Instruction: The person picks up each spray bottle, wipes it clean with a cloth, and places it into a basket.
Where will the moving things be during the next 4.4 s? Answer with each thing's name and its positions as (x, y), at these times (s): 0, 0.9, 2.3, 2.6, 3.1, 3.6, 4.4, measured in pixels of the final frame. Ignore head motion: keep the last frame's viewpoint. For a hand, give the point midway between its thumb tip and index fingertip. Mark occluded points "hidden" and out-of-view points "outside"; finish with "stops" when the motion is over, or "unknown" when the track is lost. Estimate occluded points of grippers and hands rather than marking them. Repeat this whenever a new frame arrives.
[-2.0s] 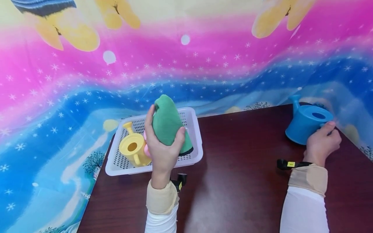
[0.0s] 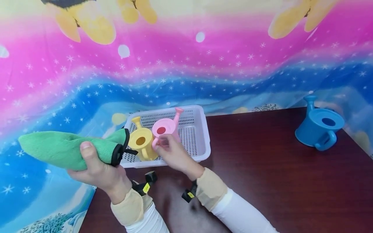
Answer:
green cloth: (73, 149) (70, 152) (83, 146) (91, 143) (117, 132) (166, 120) (187, 122)
pink watering can: (166, 131) (170, 130) (202, 125) (211, 120) (242, 109) (249, 111) (231, 118)
left hand: (82, 139) (82, 142) (94, 136) (102, 136) (113, 125) (160, 112) (189, 114)
right hand: (160, 142) (157, 139) (212, 126) (227, 124) (265, 117) (276, 115) (261, 118)

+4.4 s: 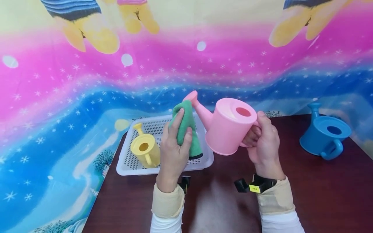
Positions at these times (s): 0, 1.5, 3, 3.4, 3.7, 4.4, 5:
green cloth: (187, 129) (190, 131) (201, 138) (191, 131) (191, 130) (204, 135) (216, 142)
pink watering can: (230, 126) (227, 127) (230, 122) (219, 128) (219, 128) (231, 123) (242, 116)
left hand: (189, 121) (191, 121) (207, 128) (195, 121) (195, 121) (210, 129) (224, 138)
right hand: (262, 125) (259, 128) (257, 129) (243, 133) (243, 133) (259, 128) (269, 126)

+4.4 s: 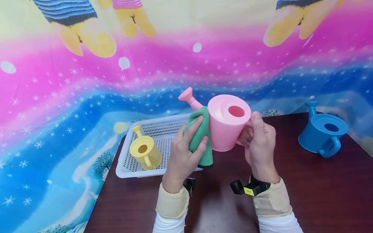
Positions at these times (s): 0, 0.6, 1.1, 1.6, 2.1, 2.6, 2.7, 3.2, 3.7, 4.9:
green cloth: (201, 135) (213, 141) (212, 142) (211, 141) (213, 140) (216, 142) (218, 142) (225, 147) (226, 151) (220, 142)
pink watering can: (227, 122) (238, 115) (247, 110) (244, 111) (232, 117) (231, 117) (230, 117) (228, 114) (243, 106) (254, 102)
left hand: (207, 129) (221, 138) (219, 137) (218, 135) (219, 135) (223, 136) (225, 137) (234, 143) (237, 148) (227, 136)
right hand: (255, 127) (264, 124) (276, 124) (271, 124) (253, 125) (249, 124) (248, 124) (246, 125) (263, 124) (282, 119)

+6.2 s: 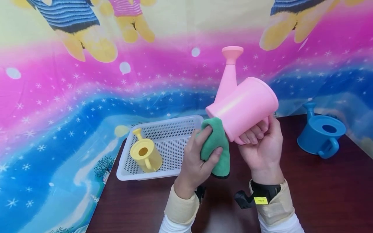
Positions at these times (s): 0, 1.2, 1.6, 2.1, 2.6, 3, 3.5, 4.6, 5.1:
green cloth: (216, 145) (206, 149) (203, 150) (200, 152) (200, 145) (199, 142) (198, 149) (203, 151) (198, 142)
pink watering can: (244, 109) (247, 129) (242, 133) (238, 141) (234, 150) (231, 157) (227, 171) hidden (238, 124)
left hand: (218, 138) (210, 138) (210, 138) (209, 140) (204, 138) (206, 138) (212, 146) (212, 140) (202, 131)

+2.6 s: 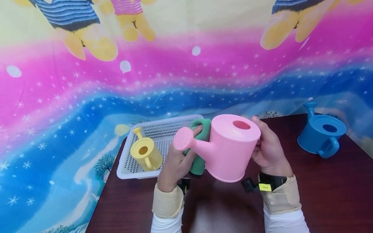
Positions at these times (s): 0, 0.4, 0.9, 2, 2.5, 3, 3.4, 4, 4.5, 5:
green cloth: (200, 144) (199, 142) (199, 148) (203, 150) (198, 141) (199, 141) (202, 139) (194, 136) (193, 136) (196, 137)
pink watering can: (234, 149) (231, 156) (227, 170) hidden (238, 124) (235, 118) (230, 117) (218, 123) (221, 131) (218, 143)
left hand: (204, 137) (206, 138) (213, 146) (212, 139) (203, 130) (202, 130) (205, 129) (197, 125) (201, 128) (206, 133)

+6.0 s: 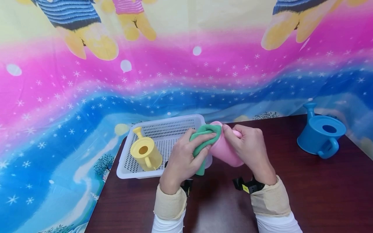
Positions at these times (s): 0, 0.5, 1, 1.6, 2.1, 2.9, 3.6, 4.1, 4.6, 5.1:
green cloth: (205, 141) (204, 140) (203, 139) (202, 140) (196, 137) (183, 132) (182, 131) (170, 132) (152, 133) (150, 133)
pink watering can: (225, 146) (225, 134) (228, 127) (245, 119) (277, 124) (288, 135) (286, 131) (240, 119) (188, 131) (181, 141)
left hand: (215, 142) (214, 137) (211, 132) (208, 132) (200, 128) (184, 124) (183, 123) (169, 122) (147, 123) (145, 124)
right hand: (234, 136) (239, 130) (248, 127) (268, 118) (299, 124) (310, 140) (306, 137) (258, 124) (197, 135) (179, 156)

